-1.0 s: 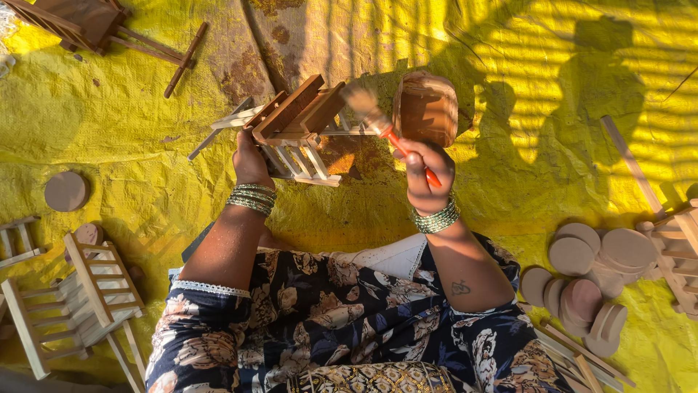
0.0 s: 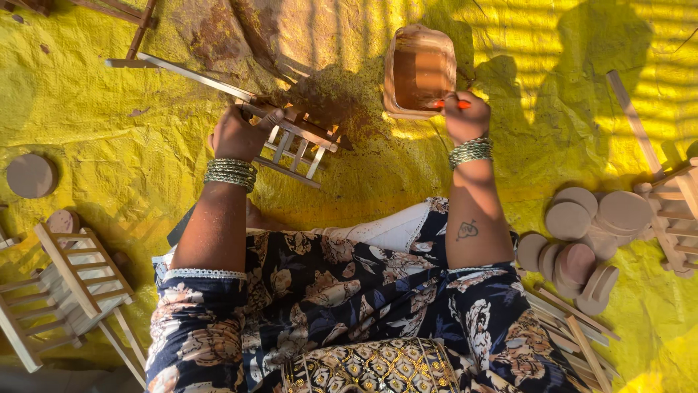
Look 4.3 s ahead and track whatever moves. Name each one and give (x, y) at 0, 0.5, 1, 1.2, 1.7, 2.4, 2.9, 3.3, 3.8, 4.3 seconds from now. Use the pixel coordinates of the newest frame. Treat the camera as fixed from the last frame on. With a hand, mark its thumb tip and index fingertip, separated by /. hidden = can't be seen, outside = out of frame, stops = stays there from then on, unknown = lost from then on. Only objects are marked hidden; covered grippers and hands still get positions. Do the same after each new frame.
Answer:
wooden toy cart: (286, 133) (300, 123) (299, 126) (291, 124) (272, 127) (283, 115) stops
orange-handled paintbrush: (442, 104) (458, 105) (458, 110) (463, 98) (383, 121) (357, 125) (352, 134) (352, 131) (359, 124) (359, 123)
left hand: (285, 118)/(242, 108) (319, 145)/(317, 105) (306, 161)/(313, 102) (292, 157)/(302, 101) (279, 116)/(284, 95) (271, 127)/(236, 91) (264, 135)/(245, 104) stops
right hand: (452, 93)/(447, 96) (475, 92)/(468, 99) (477, 96)/(469, 102) (480, 88)/(471, 93) (416, 109)/(402, 112) (369, 124)/(364, 123) (361, 141)/(358, 138) (355, 148)/(351, 143) (364, 134)/(360, 129) (371, 125)/(366, 121)

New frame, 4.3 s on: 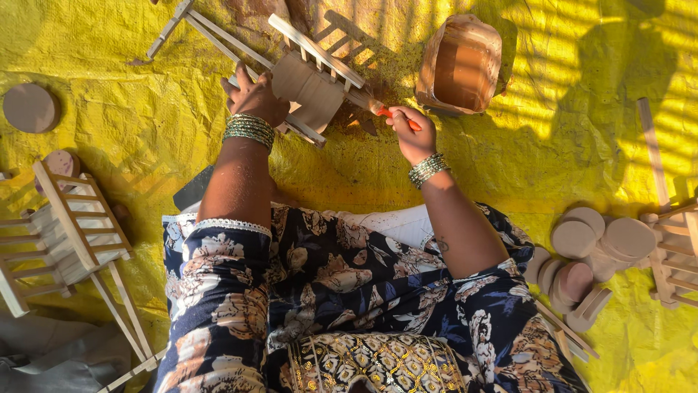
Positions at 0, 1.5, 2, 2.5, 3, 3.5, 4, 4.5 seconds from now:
wooden toy cart: (308, 90) (317, 63) (292, 2) (308, 14) (311, 21) (296, 15) (297, 5) outside
orange-handled paintbrush: (384, 110) (376, 136) (403, 121) (388, 123) (402, 117) (403, 112) (364, 126) (370, 114)
left hand: (288, 107)/(269, 74) (319, 101)/(322, 82) (296, 52)/(277, 27) (300, 55)/(279, 33) (305, 62)/(283, 38) (313, 86)/(311, 65) (311, 83)/(313, 64) (287, 66)/(290, 51)
right hand: (397, 114)/(392, 109) (387, 140)/(385, 136) (415, 147)/(410, 132) (410, 143)/(405, 128) (413, 135)/(409, 124) (412, 126)/(408, 117) (373, 145)/(371, 132) (376, 137)/(373, 123)

